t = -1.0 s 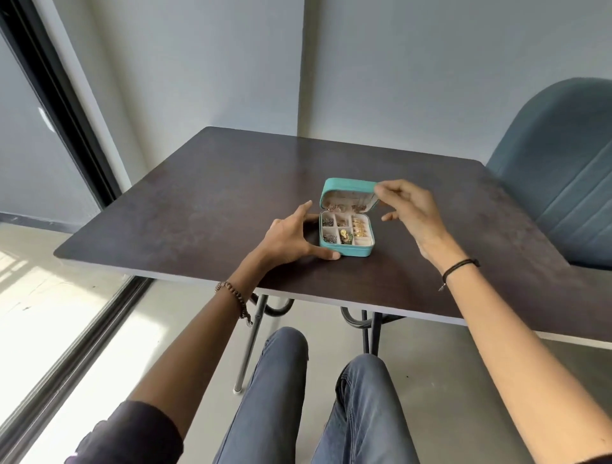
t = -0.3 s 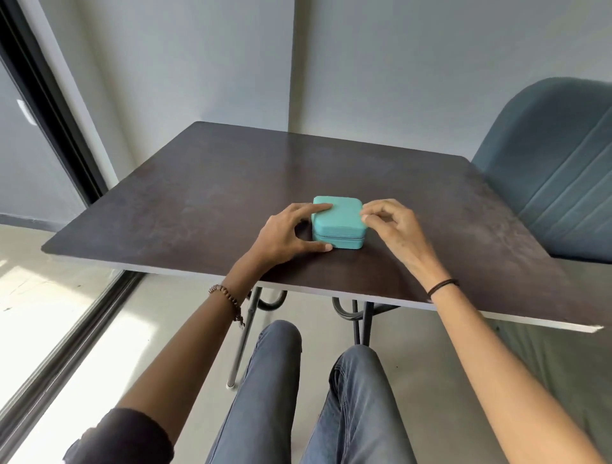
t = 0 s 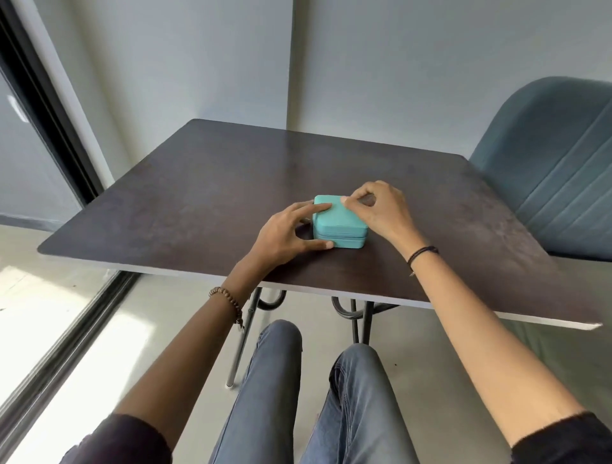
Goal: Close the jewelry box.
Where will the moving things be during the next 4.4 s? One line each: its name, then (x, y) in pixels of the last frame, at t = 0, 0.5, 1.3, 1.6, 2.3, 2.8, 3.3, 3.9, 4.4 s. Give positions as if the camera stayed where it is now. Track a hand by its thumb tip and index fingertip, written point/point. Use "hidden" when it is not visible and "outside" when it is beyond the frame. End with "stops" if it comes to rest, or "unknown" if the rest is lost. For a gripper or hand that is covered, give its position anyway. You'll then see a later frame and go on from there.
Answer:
left hand: (333, 245)/(330, 204) (333, 240)/(330, 205) (333, 238)/(331, 207) (333, 239)/(321, 219) (268, 195)/(274, 204) (329, 195)/(323, 196) (330, 202)/(324, 198) (336, 205)/(329, 194) (334, 208)/(327, 193)
right hand: (345, 199)/(352, 204) (302, 195)/(329, 196) (313, 191)/(307, 184) (310, 205)/(301, 205) (299, 208)/(290, 206) (306, 228)/(301, 222) (310, 227)/(306, 239) (326, 247)/(330, 246) (355, 246)/(361, 244)

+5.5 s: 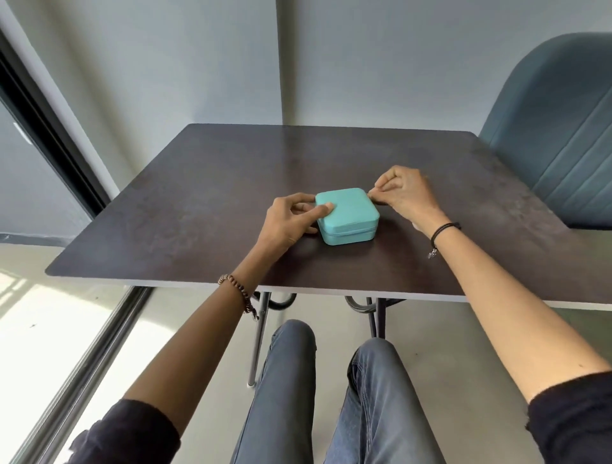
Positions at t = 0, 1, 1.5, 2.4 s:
turquoise jewelry box: (347, 216) (340, 211) (289, 160) (271, 136)
left hand: (331, 205)/(321, 202) (341, 237)/(322, 200) (290, 177)/(279, 154) (263, 149)/(259, 133)
right hand: (367, 199)/(378, 191) (362, 183)/(375, 216) (297, 150)/(299, 165) (283, 131)/(286, 144)

